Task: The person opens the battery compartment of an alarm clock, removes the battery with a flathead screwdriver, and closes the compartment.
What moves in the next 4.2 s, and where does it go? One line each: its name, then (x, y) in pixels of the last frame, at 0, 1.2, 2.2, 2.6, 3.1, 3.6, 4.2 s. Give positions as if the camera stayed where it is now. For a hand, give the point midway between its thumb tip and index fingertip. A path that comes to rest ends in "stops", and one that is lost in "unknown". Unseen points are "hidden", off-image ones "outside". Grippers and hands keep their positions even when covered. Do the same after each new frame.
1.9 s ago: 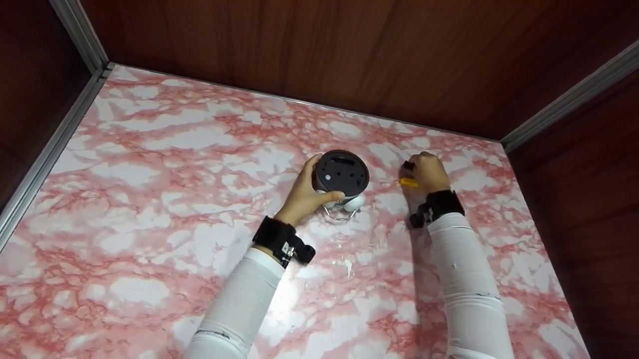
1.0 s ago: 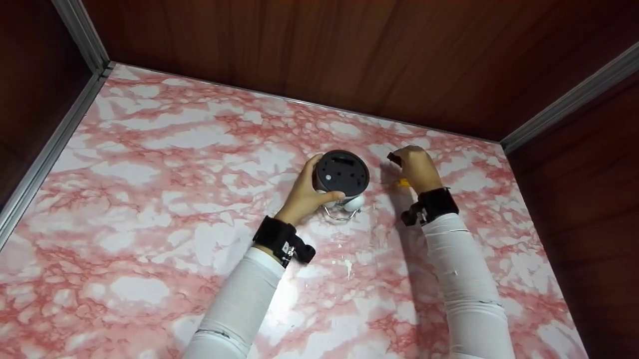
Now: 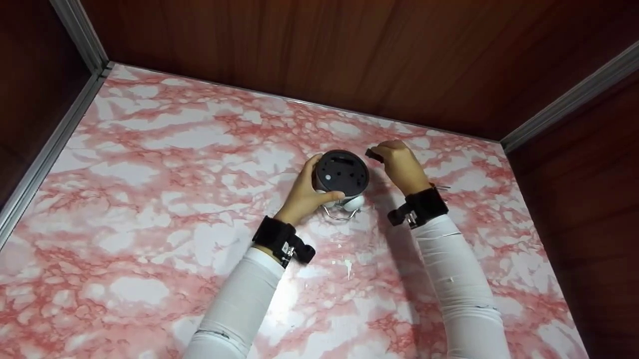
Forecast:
small black battery cover: (374, 156) (351, 159) (342, 160) stops
right hand: (377, 150) (356, 150) (346, 152) stops

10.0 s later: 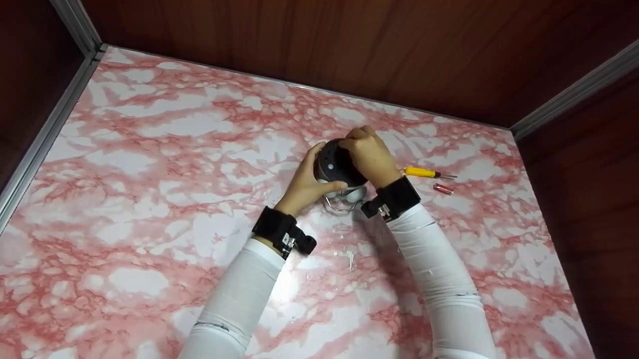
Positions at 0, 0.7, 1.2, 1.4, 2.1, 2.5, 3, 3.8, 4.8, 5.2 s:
right hand: (350, 143) (345, 150) (342, 152) (346, 151) (351, 157) (361, 151) (364, 156) (370, 169) (366, 174) (372, 172)

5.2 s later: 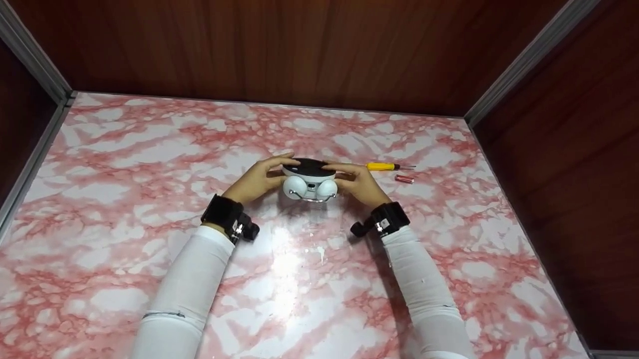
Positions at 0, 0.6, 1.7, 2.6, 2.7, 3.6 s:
white twin-bell alarm clock: (310, 178) (310, 175) (310, 164) (306, 170) (307, 170) (305, 177)
left hand: (301, 168) (297, 160) (294, 151) (293, 156) stops
right hand: (332, 171) (332, 169) (338, 155) (329, 162) (329, 162) (328, 167)

